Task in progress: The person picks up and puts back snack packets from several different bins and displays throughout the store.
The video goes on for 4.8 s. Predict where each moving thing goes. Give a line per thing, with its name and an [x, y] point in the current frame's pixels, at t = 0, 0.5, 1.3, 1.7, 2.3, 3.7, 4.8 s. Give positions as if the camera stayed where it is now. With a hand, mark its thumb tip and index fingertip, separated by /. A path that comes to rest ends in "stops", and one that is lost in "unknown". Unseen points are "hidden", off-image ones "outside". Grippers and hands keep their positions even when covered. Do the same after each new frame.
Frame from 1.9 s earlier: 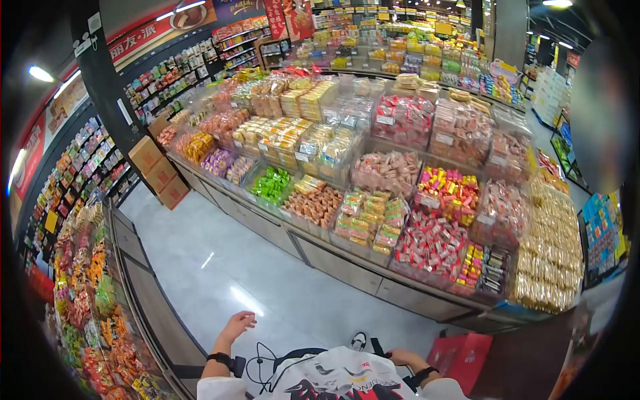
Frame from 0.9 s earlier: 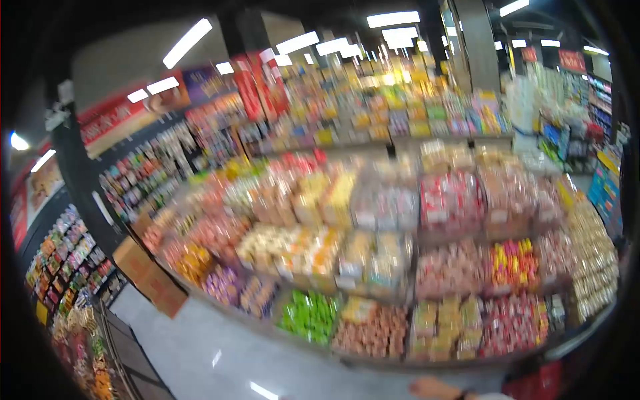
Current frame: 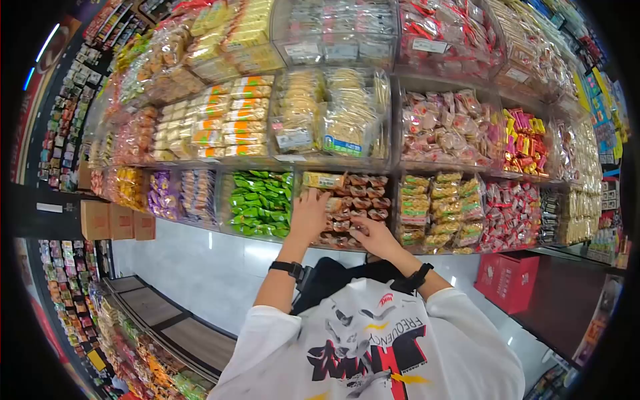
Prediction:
yellow and brown wrapped snack bar: [314, 196] [366, 240] [390, 230] [381, 206] [377, 195] [378, 198] hidden
left hand: [325, 217]/[328, 196] [355, 252]/[363, 230] [371, 218]/[380, 209] [368, 214]/[373, 208] [363, 214]/[368, 208] [360, 218]/[365, 213] [316, 198]/[321, 181]
right hand: [353, 234]/[352, 219] [358, 245]/[364, 230] [390, 239]/[398, 231] [379, 212]/[386, 202] [376, 213]/[379, 196] [379, 209]/[378, 201] [374, 254]/[376, 250]

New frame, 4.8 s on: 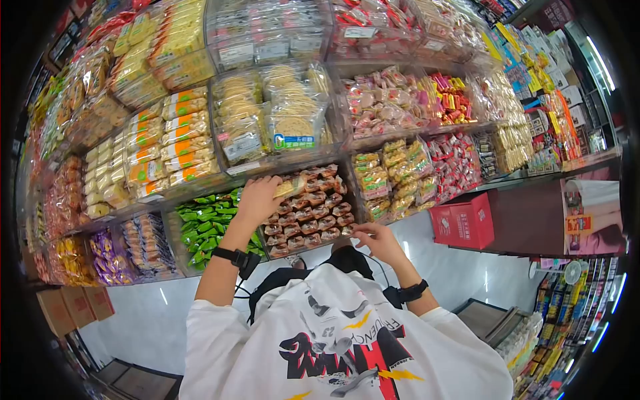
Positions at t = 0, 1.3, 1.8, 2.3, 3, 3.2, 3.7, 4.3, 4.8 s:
yellow and brown wrapped snack bar: [286, 188] [363, 228] [376, 231] [376, 225] [345, 207] [346, 207] [343, 207] hidden hidden
left hand: [280, 202]/[279, 184] [355, 241]/[364, 216] [347, 231]/[350, 220] [343, 228]/[351, 218] [335, 234]/[339, 225] [329, 242]/[334, 230] [244, 209]/[251, 192] unknown
right hand: [358, 234]/[356, 230] [389, 219]/[381, 214] [391, 231]/[390, 222] [383, 228]/[387, 220] [346, 214]/[349, 203] [347, 213]/[348, 199] [346, 209]/[343, 206] [341, 210]/[339, 206] [339, 214]/[331, 194]

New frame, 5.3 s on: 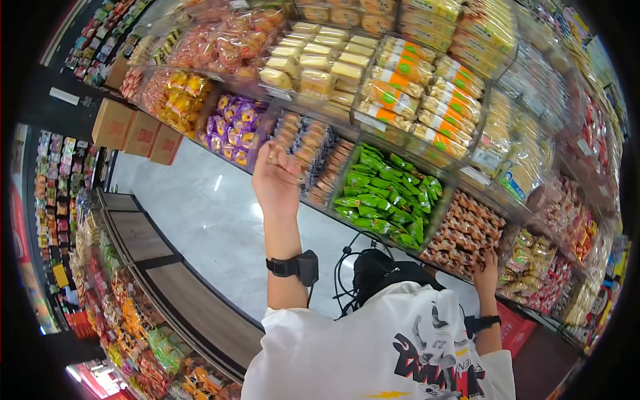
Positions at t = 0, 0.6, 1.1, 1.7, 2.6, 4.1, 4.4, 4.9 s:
left hand: [261, 146]/[272, 145] [412, 178]/[419, 153] [436, 181]/[456, 138] [434, 178]/[458, 138] [503, 204]/[512, 179] [553, 249]/[551, 246] [555, 248]/[550, 245] [533, 292]/[531, 279]
right hand: [479, 265]/[487, 249] [502, 227]/[504, 218] [521, 217]/[528, 202] [521, 226]/[529, 205] [572, 248]/[572, 241] [561, 287]/[562, 283] [566, 283]/[566, 279] [560, 273]/[561, 267]

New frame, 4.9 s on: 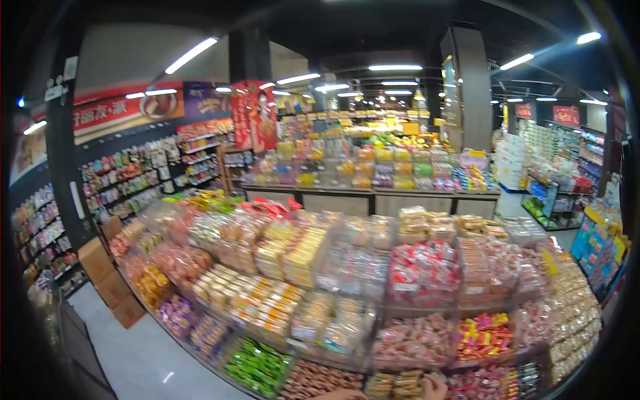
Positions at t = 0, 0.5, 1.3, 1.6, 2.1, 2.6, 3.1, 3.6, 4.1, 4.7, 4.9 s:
left hand: outside/[369, 397] [173, 386]/[181, 382] unknown
right hand: [426, 382]/[426, 378] [267, 390]/[264, 387] unknown

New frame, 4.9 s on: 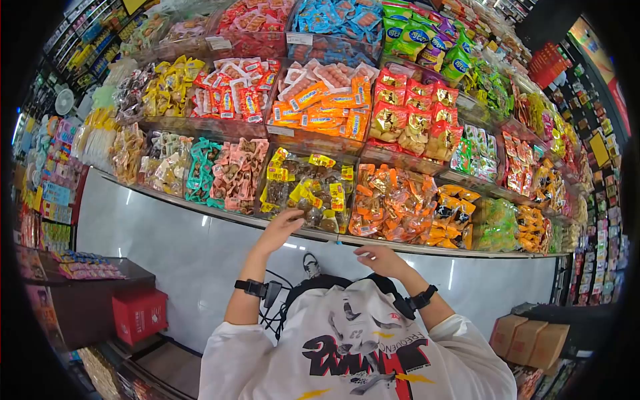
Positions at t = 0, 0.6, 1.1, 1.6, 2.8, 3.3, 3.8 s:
clear snack packet with yellow header: [305, 200] [305, 197] [312, 198] [350, 213] [289, 165] stops
left hand: [301, 222]/[302, 210] [316, 216]/[303, 190] [301, 199]/[305, 198] [343, 228]/[346, 219] [287, 182]/[286, 171] [274, 184]/[285, 172] [283, 187]/[286, 172]
right hand: [360, 259]/[357, 253] [351, 248]/[348, 243] [349, 241]/[343, 226] [351, 235]/[350, 227] [350, 220]/[346, 223] [324, 202]/[323, 202] [314, 197]/[312, 189]

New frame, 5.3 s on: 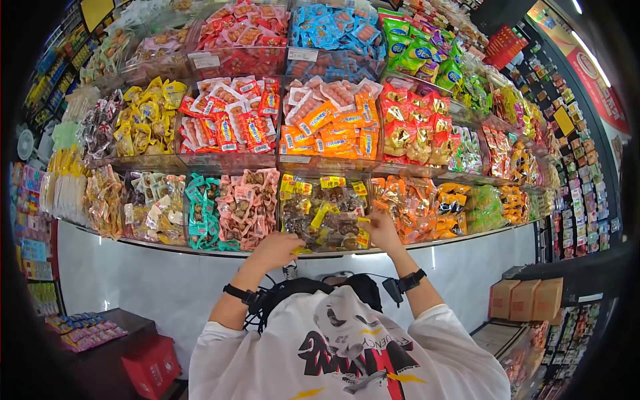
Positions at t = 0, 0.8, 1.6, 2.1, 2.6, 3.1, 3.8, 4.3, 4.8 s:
clear snack packet with yellow header: [298, 246] [313, 225] [308, 233] [306, 239] [309, 236] [301, 236] [307, 247] hidden hidden
left hand: [297, 257]/[302, 245] [298, 230]/[295, 219] [306, 229]/[312, 221] [310, 233]/[311, 225] [303, 220]/[306, 216] [296, 232]/[298, 225] [301, 257]/[304, 243] [300, 257]/[305, 253] unknown
right hand: [360, 225]/[363, 223] [362, 230]/[355, 228] [353, 246]/[354, 237] [319, 256]/[319, 256] [323, 253]/[320, 251] [308, 239]/[313, 249] [310, 246]/[309, 252] [332, 255]/[329, 254] unknown

